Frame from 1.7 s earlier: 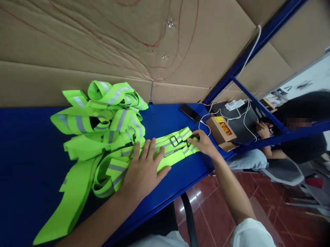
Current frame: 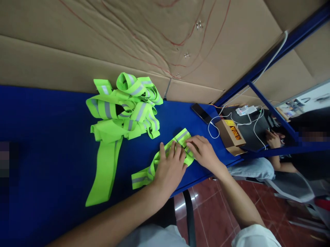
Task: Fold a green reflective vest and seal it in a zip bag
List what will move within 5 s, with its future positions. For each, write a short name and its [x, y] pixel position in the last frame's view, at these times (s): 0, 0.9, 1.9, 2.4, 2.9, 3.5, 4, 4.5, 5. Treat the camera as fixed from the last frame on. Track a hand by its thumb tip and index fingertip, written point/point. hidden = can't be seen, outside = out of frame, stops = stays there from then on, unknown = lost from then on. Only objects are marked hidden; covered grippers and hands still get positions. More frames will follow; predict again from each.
green reflective strap vest: [165, 158] [173, 154] [170, 159] [166, 170] [168, 170] [167, 161] [168, 158] [166, 156] [169, 160]
left hand: [187, 162]/[185, 147] [181, 176]/[180, 155] [157, 193]/[177, 172] [151, 184]/[176, 180] [162, 165]/[172, 165] [172, 154]/[170, 151] [165, 163]/[169, 145] [165, 167]/[166, 142] [161, 170]/[173, 163]
right hand: [187, 145]/[184, 142] [183, 150]/[179, 146] [173, 155]/[175, 142] [170, 159]/[167, 145] [173, 156]/[167, 143] [159, 186]/[165, 149] [166, 144]/[169, 140] [164, 167]/[164, 149] [168, 174]/[168, 160]

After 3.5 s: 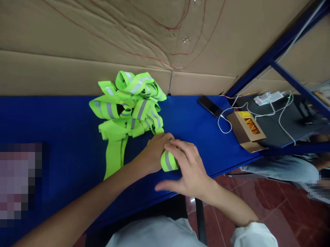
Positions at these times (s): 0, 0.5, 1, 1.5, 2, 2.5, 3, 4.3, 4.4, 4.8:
green reflective strap vest: [169, 159] [171, 156] [169, 153] [172, 157] [167, 159] [160, 169] [166, 154] [151, 159] [152, 159] [151, 167]
clear zip bag: hidden hidden hidden hidden hidden hidden outside [80, 197] [80, 195] [101, 188]
left hand: [175, 152]/[173, 148] [167, 160]/[173, 142] [169, 164]/[169, 139] [164, 168]/[176, 160] [158, 168]/[165, 154] [131, 187]/[127, 159] unknown
right hand: [159, 185]/[165, 147] [168, 141]/[172, 136] [167, 165]/[167, 146] [171, 172]/[172, 158] [163, 172]/[159, 153] [159, 175]/[164, 167] [164, 160]/[163, 154] [143, 160]/[144, 153] [144, 155]/[143, 149] [149, 167]/[138, 161]

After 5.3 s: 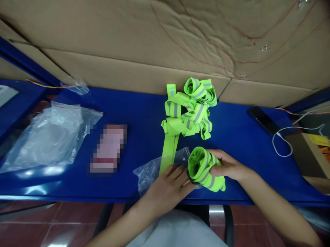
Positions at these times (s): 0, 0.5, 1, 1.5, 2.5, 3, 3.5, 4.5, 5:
green reflective strap vest: [205, 169] [206, 165] [209, 179] [209, 187] [205, 171] [211, 176] [199, 170] [192, 178] [190, 167]
clear zip bag: [157, 172] [159, 172] [161, 170] [165, 176] [164, 183] [170, 169] [169, 166] [192, 183] [189, 171]
left hand: [187, 183]/[194, 180] [190, 176]/[198, 174] [189, 183]/[196, 178] [192, 205]/[196, 202] [188, 195]/[177, 159] [198, 186]/[204, 158] [197, 183]/[196, 155] unknown
right hand: [210, 174]/[194, 159] [212, 167]/[195, 154] [220, 188]/[194, 167] [222, 201]/[197, 176] [196, 167]/[204, 169] [203, 174]/[204, 170] [203, 176]/[195, 158] [219, 188]/[219, 150] [202, 161]/[207, 163]

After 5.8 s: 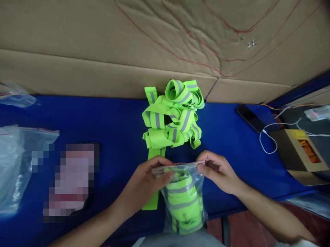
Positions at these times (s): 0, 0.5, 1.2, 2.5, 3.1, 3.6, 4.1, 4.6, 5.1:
green reflective strap vest: [184, 202] [186, 205] [184, 215] [182, 210] [184, 214] [183, 219] [183, 221] [182, 212] [180, 192]
clear zip bag: [184, 198] [185, 202] [184, 211] [182, 207] [184, 211] [184, 215] [184, 218] [182, 208] [183, 190]
left hand: [177, 169]/[173, 169] [178, 177]/[173, 182] [184, 183]/[174, 193] [180, 176]/[179, 177] [179, 174]/[178, 177] [184, 181]/[184, 183] [181, 181]/[182, 184] [175, 173]/[175, 179] [185, 204]/[184, 174]
right hand: [197, 166]/[198, 169] [195, 177]/[196, 177] [189, 187]/[193, 188] [189, 178]/[190, 181] [187, 181]/[189, 182] [186, 185]/[189, 186] [182, 188]/[185, 187] [192, 184]/[198, 186] [204, 172]/[202, 172]

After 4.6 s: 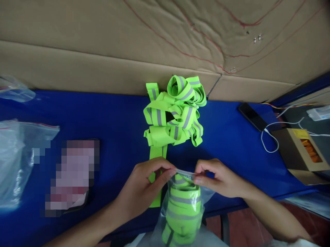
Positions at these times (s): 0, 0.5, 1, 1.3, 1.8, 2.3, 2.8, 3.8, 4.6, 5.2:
green reflective strap vest: [183, 209] [182, 187] [169, 186] [170, 185] [164, 171] [83, 100] [74, 101] stops
clear zip bag: [184, 205] [184, 185] [173, 184] [173, 185] [167, 172] [91, 103] [76, 103] stops
green reflective strap vest: [159, 135] [159, 135] [159, 135] [159, 135] [159, 135] [159, 135] [172, 135] [176, 166] [184, 170] [191, 152]
left hand: [176, 170]/[176, 177] [186, 201]/[186, 171] [160, 185]/[160, 166] [161, 188]/[159, 167] [147, 180]/[148, 158] [71, 110]/[86, 111] [167, 146]/[161, 128] [169, 152]/[170, 153] [176, 206]/[171, 140] [164, 164]/[160, 174]
right hand: [193, 181]/[199, 183] [205, 169]/[203, 169] [204, 179]/[199, 176] [206, 184]/[202, 180] [202, 175]/[203, 157] [194, 172]/[188, 151] [193, 172]/[184, 157] [191, 178]/[193, 151] [202, 156]/[194, 159] [218, 138]/[207, 140]

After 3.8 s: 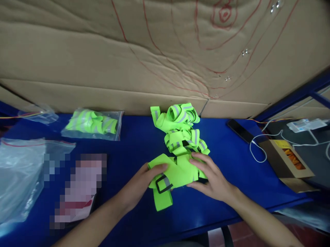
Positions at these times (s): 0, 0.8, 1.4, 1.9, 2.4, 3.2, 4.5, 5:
green reflective strap vest: [175, 175] [182, 178] [187, 162] [184, 173] [180, 170] [176, 170] [187, 178] [183, 192]
left hand: [169, 162]/[170, 164] [176, 208]/[171, 150] [165, 171]/[162, 181] [178, 186]/[172, 158] [168, 170]/[167, 154] [148, 146]/[149, 142] [167, 182]/[175, 181] [169, 191]/[173, 185]
right hand: [189, 186]/[189, 160] [197, 165]/[191, 168] [209, 149]/[201, 152] [201, 174]/[199, 160] [201, 164]/[200, 161] [212, 175]/[214, 179] unknown

